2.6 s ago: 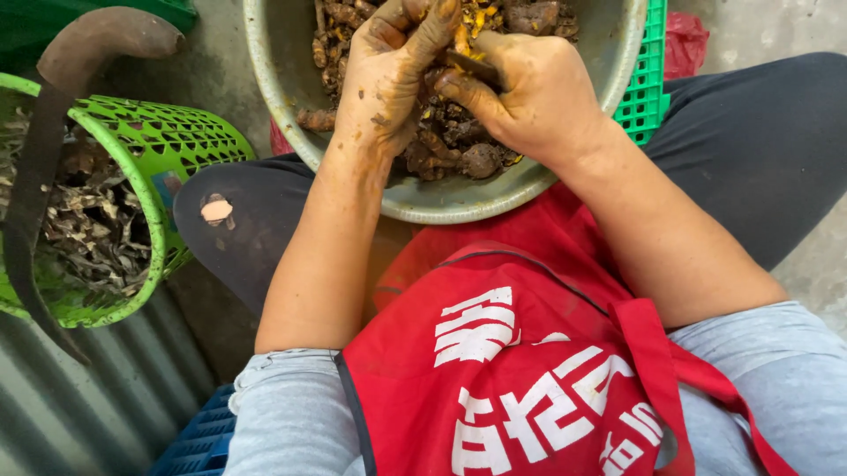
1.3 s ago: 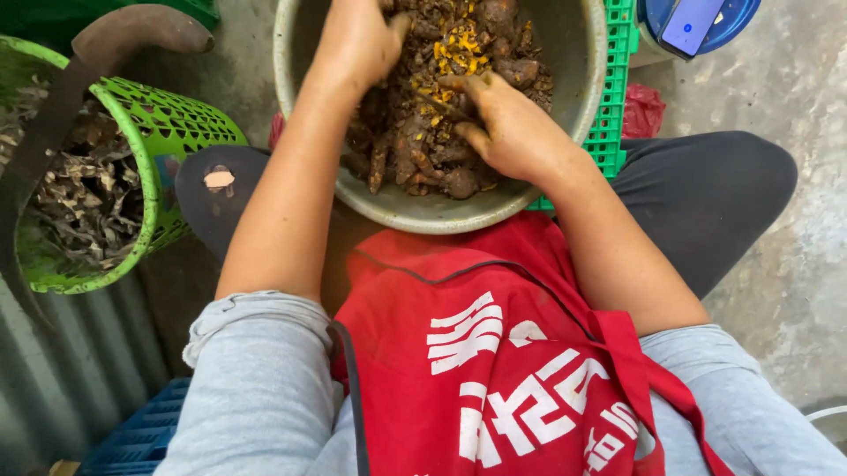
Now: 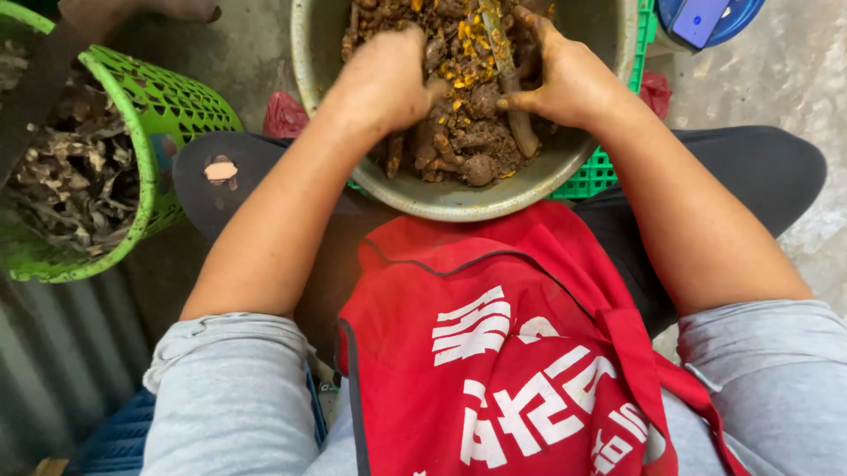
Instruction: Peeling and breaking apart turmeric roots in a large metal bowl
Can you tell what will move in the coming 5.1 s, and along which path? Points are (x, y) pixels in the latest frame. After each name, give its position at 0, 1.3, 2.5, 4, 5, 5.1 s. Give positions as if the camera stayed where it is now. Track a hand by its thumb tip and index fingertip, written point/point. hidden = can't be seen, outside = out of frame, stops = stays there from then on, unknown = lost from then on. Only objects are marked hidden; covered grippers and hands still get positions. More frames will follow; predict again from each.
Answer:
small knife with wooden handle: (508, 77) outside outside (500, 3) (496, 4) (493, 7)
turmeric root piece: hidden outside (502, 3) (485, 12) outside outside
left hand: (439, 81)/(412, 48) (486, 4)/outside (498, 16)/outside (481, 10)/(496, 9) (477, 1)/outside (476, 9)/(490, 7)
right hand: (502, 105)/(521, 12) (501, 10)/outside (497, 48)/outside (506, 19)/(512, 13) (498, 17)/(499, 1) (495, 19)/(495, 3)

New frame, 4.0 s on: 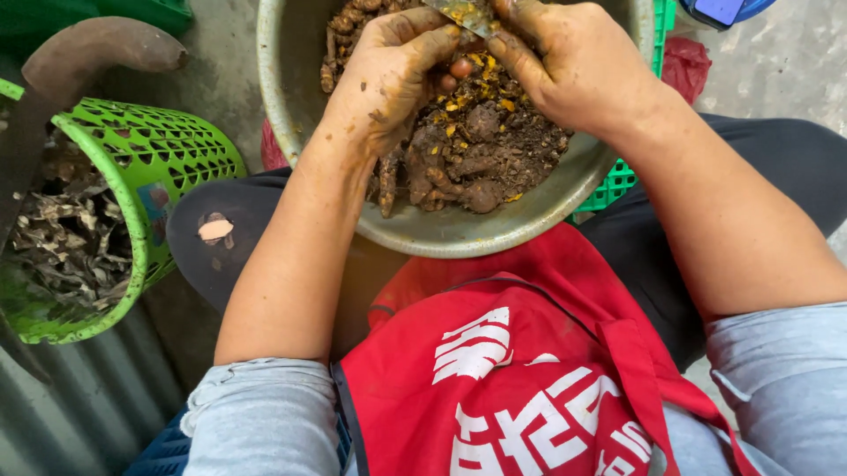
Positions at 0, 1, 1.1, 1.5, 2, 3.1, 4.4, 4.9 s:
turmeric root piece: (468, 34) (459, 14) (455, 17) (471, 19) (464, 20) (457, 24) (468, 19) (475, 18)
left hand: (464, 33)/(481, 30) (460, 22)/(473, 16) (459, 30)/(474, 26) (470, 25)/(479, 17) (461, 18)/(471, 23) (451, 20)/(456, 39) (464, 14)/(476, 28) (466, 14)/(479, 20)
right hand: (493, 40)/(500, 32) (483, 42)/(483, 21) (479, 45)/(479, 25) (484, 26)/(491, 32) (484, 32)/(484, 25) (487, 34)/(489, 36) (487, 43)/(482, 29) (495, 17)/(501, 30)

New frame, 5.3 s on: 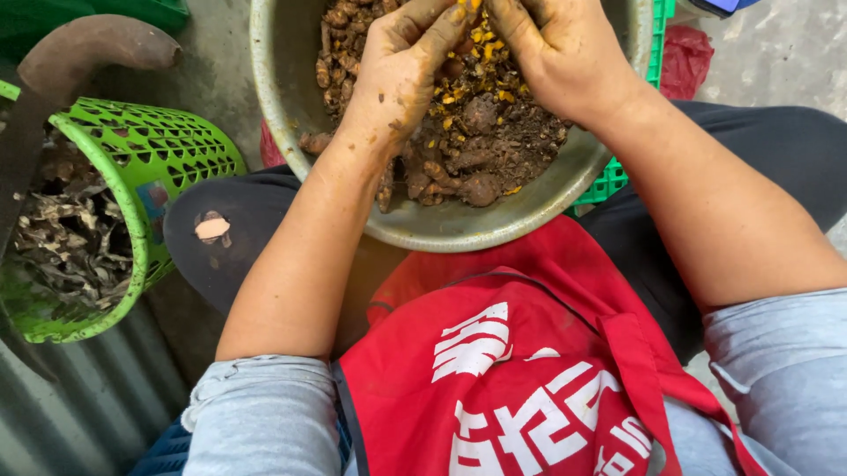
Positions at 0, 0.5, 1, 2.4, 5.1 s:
small knife with wooden handle: (508, 41) (531, 82) (539, 85) (570, 81) (507, 39)
turmeric root piece: (471, 8) (472, 9) (475, 9) (468, 10) (481, 43)
left hand: (464, 12)/(477, 9) (466, 14)/(481, 7) (472, 15)/(487, 5) (453, 2)/outside (472, 32)/(483, 21)

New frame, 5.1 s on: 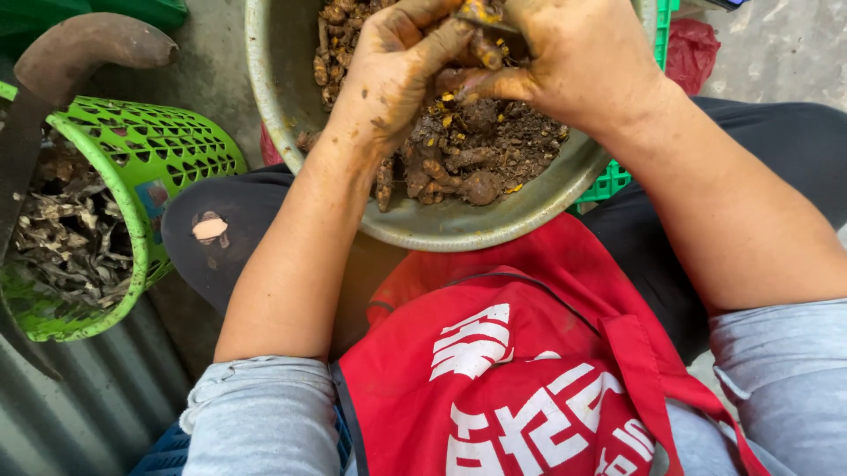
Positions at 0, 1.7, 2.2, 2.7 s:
turmeric root piece: (480, 37) (476, 30) (474, 20) (476, 31)
left hand: (471, 26)/(483, 13) (463, 21)/outside (462, 14)/outside (462, 14)/(475, 4)

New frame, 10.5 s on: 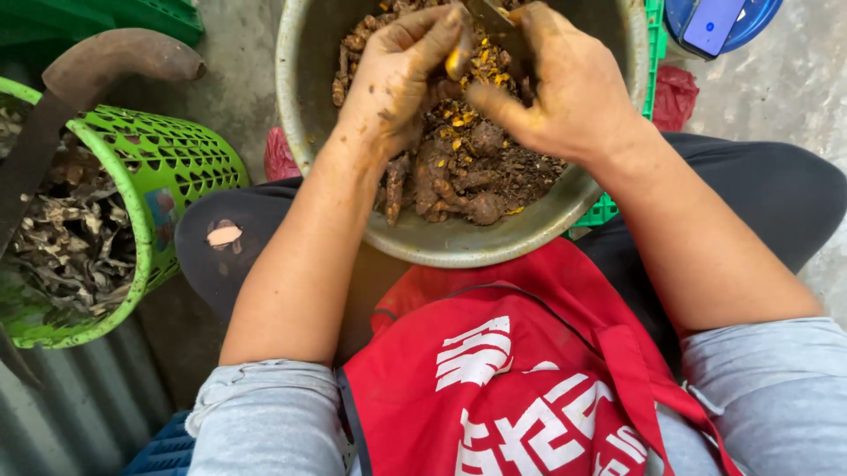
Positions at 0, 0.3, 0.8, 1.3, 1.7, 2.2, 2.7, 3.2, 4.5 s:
small knife with wooden handle: (506, 29) (505, 39) (500, 56) (507, 54) (503, 58) (508, 45) (507, 51) (503, 58) (502, 59)
turmeric root piece: (459, 50) (476, 60) (473, 69) (475, 66) (479, 67) (487, 64) (480, 63) (477, 58) (484, 55)
left hand: (460, 13)/(457, 52) (474, 39)/(478, 45) (470, 42)/(488, 25) (469, 42)/(481, 23) (473, 37)/(483, 24) (485, 51)/(490, 31) (477, 40)/(482, 26) (469, 43)/(469, 27) (474, 39)/(473, 31)
right hand: (485, 89)/(504, 30) (465, 91)/(517, 54) (461, 100)/(515, 73) (458, 97)/(519, 63) (459, 100)/(517, 75) (466, 103)/(517, 41) (469, 95)/(525, 63) (466, 89)/(517, 52) (472, 88)/(519, 55)

